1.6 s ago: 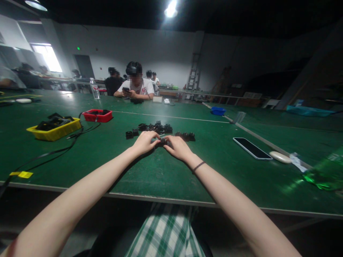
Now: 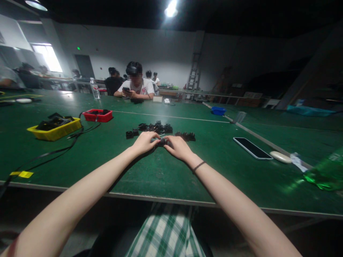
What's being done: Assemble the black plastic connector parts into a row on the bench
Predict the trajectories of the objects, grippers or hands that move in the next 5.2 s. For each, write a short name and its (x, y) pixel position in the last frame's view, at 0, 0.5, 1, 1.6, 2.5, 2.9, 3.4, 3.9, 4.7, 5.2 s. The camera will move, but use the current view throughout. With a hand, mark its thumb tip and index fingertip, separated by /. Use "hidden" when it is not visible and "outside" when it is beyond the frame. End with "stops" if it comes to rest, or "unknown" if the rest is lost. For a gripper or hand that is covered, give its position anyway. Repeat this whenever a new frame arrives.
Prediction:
black plastic connector: (162, 142) (163, 141) (163, 143) (165, 142) (167, 141) (168, 142) (168, 142) (171, 140) stops
right hand: (164, 146)/(163, 140) (168, 144)/(164, 137) (168, 145)/(161, 140) (170, 143)/(165, 139) (172, 141)/(168, 139) (170, 140)/(169, 139) (169, 141)/(169, 140) (173, 139)/(172, 138) (174, 138)/(173, 137) (175, 136)/(173, 135)

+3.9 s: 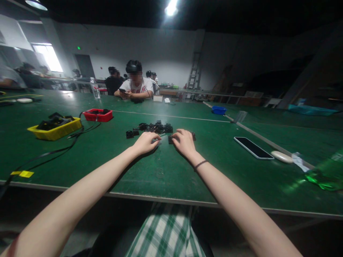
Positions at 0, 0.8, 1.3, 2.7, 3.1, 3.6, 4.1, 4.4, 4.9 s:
black plastic connector housing: hidden hidden hidden hidden hidden hidden (157, 125) (154, 131) (152, 134)
pile of black plastic parts: (152, 128) (152, 128) (152, 128) (152, 128) (152, 128) (153, 128) (145, 127) (143, 126) (140, 126)
left hand: (159, 142)/(161, 141) (160, 142)/(161, 142) (159, 141)/(161, 140) (147, 136)/(150, 133) (148, 136)/(151, 133) (148, 135)/(150, 133) (145, 135)/(147, 129) (147, 136)/(149, 131) (154, 139)/(151, 131)
right hand: (173, 138)/(172, 137) (174, 137)/(173, 136) (175, 135)/(174, 135) (175, 130)/(173, 127) (173, 126)/(169, 120) (171, 128)/(164, 126) (158, 128)/(155, 129) (153, 128)/(154, 131) (150, 132)/(151, 133)

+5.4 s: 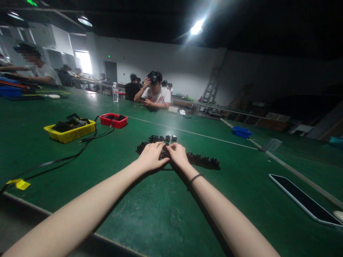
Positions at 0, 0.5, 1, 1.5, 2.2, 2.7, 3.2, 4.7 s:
black plastic connector housing: (166, 151) (172, 152) (175, 162) (175, 163) (177, 162) (178, 160) stops
left hand: (168, 158)/(166, 145) (171, 159)/(172, 144) (175, 169)/(176, 155) (175, 171)/(178, 153) (174, 167)/(179, 155) (172, 165)/(177, 157) stops
right hand: (167, 147)/(167, 149) (175, 150)/(175, 154) (179, 163)/(179, 166) (179, 163)/(178, 166) (178, 164)/(177, 167) (178, 164)/(177, 166) (177, 164)/(178, 165) (175, 166)/(178, 158)

